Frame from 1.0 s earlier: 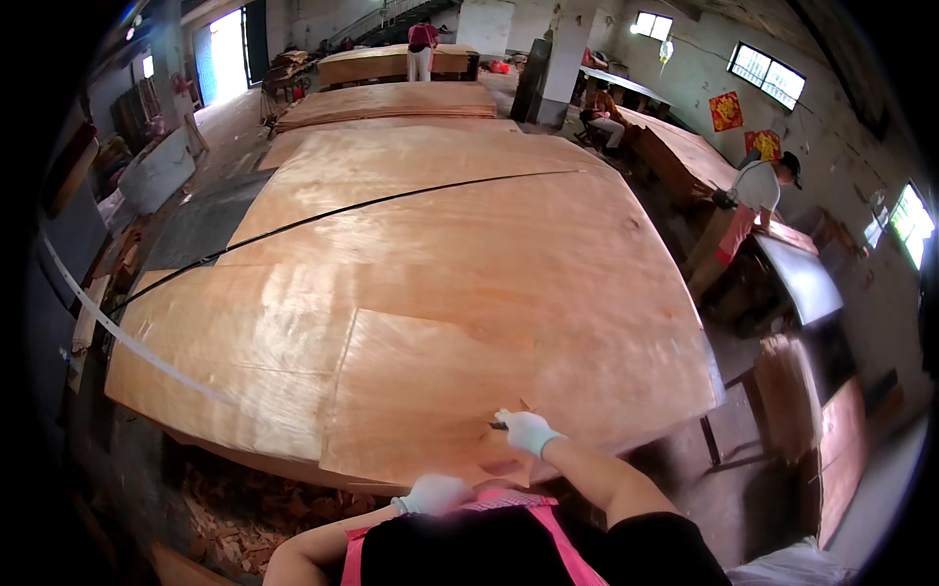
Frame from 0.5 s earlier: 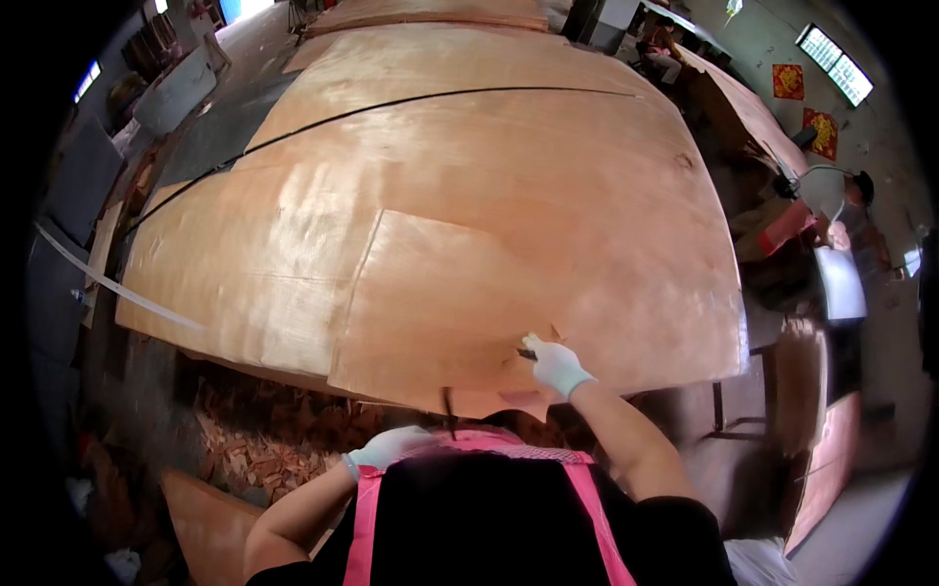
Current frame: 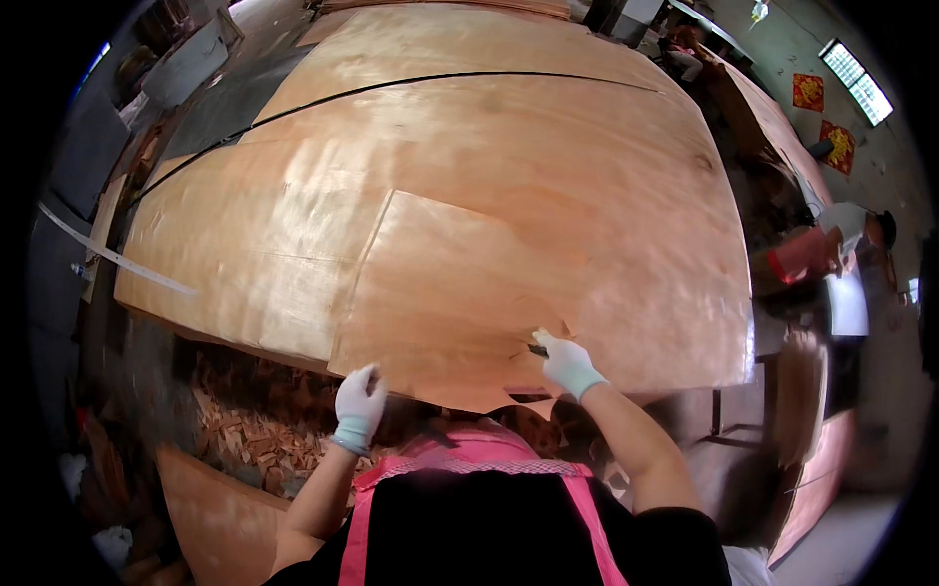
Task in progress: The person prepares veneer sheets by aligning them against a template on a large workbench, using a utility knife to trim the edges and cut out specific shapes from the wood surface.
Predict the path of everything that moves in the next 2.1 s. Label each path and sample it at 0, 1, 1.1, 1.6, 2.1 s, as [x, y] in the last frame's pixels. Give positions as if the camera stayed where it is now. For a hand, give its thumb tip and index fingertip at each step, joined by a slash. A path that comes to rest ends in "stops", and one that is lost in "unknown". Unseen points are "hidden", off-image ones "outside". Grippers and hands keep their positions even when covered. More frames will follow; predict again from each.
small veneer sheet with leaf-shaped cutouts: [445, 303] [416, 272] [381, 252] [326, 257] [301, 296]
utility knife: [538, 350] [532, 341] [532, 340] [543, 328] [506, 306]
left hand: [395, 391]/[381, 372] [336, 316]/[344, 296] [304, 322]/[308, 301] [322, 342]/[308, 327] [156, 274]/[168, 248]
right hand: [550, 356]/[538, 333] [553, 340]/[543, 333] [537, 347]/[528, 333] [543, 334]/[534, 325] [506, 316]/[499, 303]

